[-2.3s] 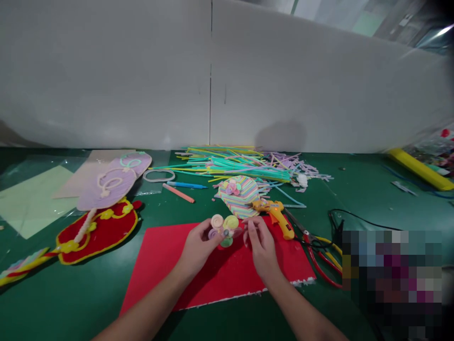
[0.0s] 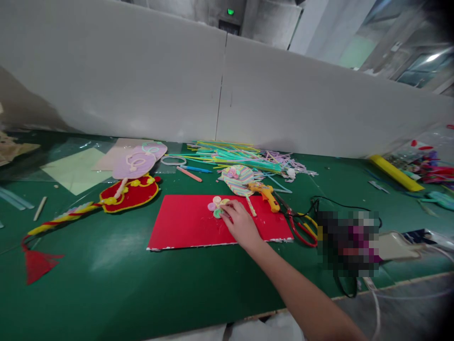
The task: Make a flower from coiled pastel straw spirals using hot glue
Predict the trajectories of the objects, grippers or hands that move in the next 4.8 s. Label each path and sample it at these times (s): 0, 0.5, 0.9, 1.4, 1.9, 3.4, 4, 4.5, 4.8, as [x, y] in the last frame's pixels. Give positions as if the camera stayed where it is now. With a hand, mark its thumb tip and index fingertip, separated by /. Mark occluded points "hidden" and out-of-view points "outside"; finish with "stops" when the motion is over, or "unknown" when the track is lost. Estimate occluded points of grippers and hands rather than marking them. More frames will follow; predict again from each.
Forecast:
pastel spiral flower: [219, 207] [220, 207] [220, 207] [220, 207] [217, 206] [217, 202] [221, 198] stops
orange hot glue gun: [266, 193] [265, 192] [276, 183] [277, 189] stops
right hand: [223, 213]/[218, 206] [271, 198]/[273, 199] [281, 191]/[282, 193] [248, 194]/[248, 194] [219, 203]/[222, 190] [220, 201]/[226, 186] [223, 197]/[232, 183] stops

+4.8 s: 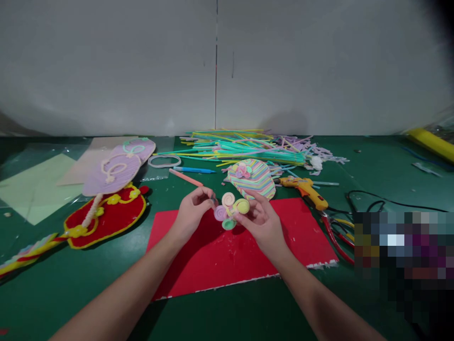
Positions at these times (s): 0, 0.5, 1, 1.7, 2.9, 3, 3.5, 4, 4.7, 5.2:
left hand: [215, 204]/[213, 200] [215, 201]/[217, 198] [232, 208]/[231, 206] [231, 208]/[228, 208] [234, 215]/[225, 219] [235, 215]/[225, 220] [235, 216]/[227, 220] [237, 214]/[235, 210] [235, 214]/[233, 211] [238, 217]/[236, 214]
right hand: [237, 216]/[246, 192] [237, 216]/[246, 192] [240, 215]/[246, 192] [241, 214]/[242, 211] [242, 213]/[243, 211] stops

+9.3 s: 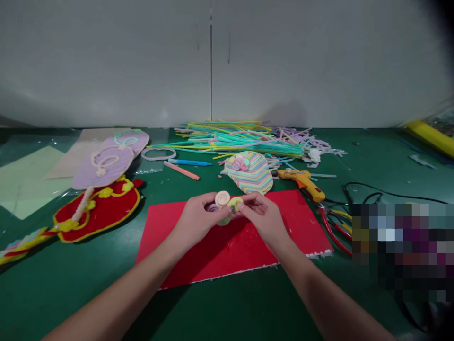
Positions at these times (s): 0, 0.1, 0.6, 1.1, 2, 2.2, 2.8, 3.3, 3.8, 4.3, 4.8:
left hand: [234, 207]/[231, 208] [234, 207]/[230, 208] [233, 208]/[230, 208] [232, 207]/[231, 205] [233, 208]/[228, 212] [232, 207]/[229, 207] [230, 201]/[227, 198] [226, 199]/[223, 196] [227, 199]/[224, 197] [227, 199]/[224, 198] [228, 202]/[226, 201]
right hand: [238, 204]/[240, 202] [238, 204]/[240, 202] [240, 201]/[238, 200] [237, 206]/[236, 199] [237, 204]/[238, 201] [235, 205]/[235, 196] [239, 200]/[236, 195] [235, 205]/[231, 208] [229, 213]/[229, 211] [233, 207]/[232, 208] [236, 205]/[235, 208]

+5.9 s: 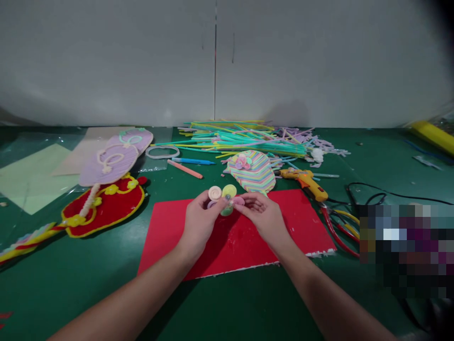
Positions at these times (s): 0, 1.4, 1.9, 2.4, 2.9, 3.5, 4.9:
pastel spiral flower: [225, 201] [229, 207] [230, 209] [234, 209] [237, 213] stops
left hand: [229, 198]/[226, 195] [225, 185]/[228, 190] [227, 195]/[230, 197] [230, 199]/[231, 199] [229, 200]/[232, 201] [234, 202]/[234, 204] [228, 202]/[226, 212]
right hand: [236, 205]/[238, 199] [233, 214]/[236, 191] [231, 216]/[230, 203] [236, 212]/[235, 210] [237, 209]/[238, 208] [237, 210]/[237, 209] [236, 210]/[238, 199]

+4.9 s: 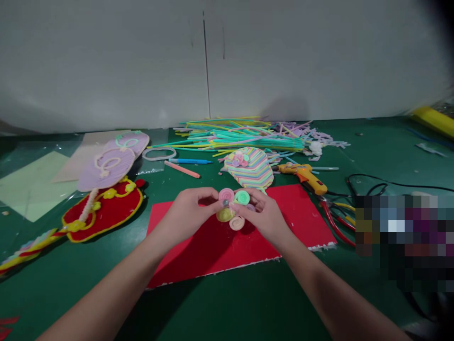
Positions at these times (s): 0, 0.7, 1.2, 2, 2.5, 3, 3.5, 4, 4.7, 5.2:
orange hot glue gun: [303, 173] [303, 173] [303, 173] [303, 173] [304, 173] [306, 174] [316, 147] [279, 185] [274, 188] [273, 188]
left hand: [224, 201]/[223, 210] [224, 198]/[221, 209] [226, 200]/[224, 206] [233, 207]/[231, 207] [238, 216]/[233, 221] [241, 217]/[237, 211] [241, 207]/[238, 201] [235, 206]/[231, 201] [232, 203]/[230, 198] [231, 203]/[229, 199]
right hand: [232, 207]/[235, 197] [233, 205]/[237, 193] [233, 207]/[236, 194] [240, 195]/[237, 200] [308, 176]/[311, 172] [312, 180]/[317, 182] [321, 170]/[312, 173] [272, 204]/[280, 203] stops

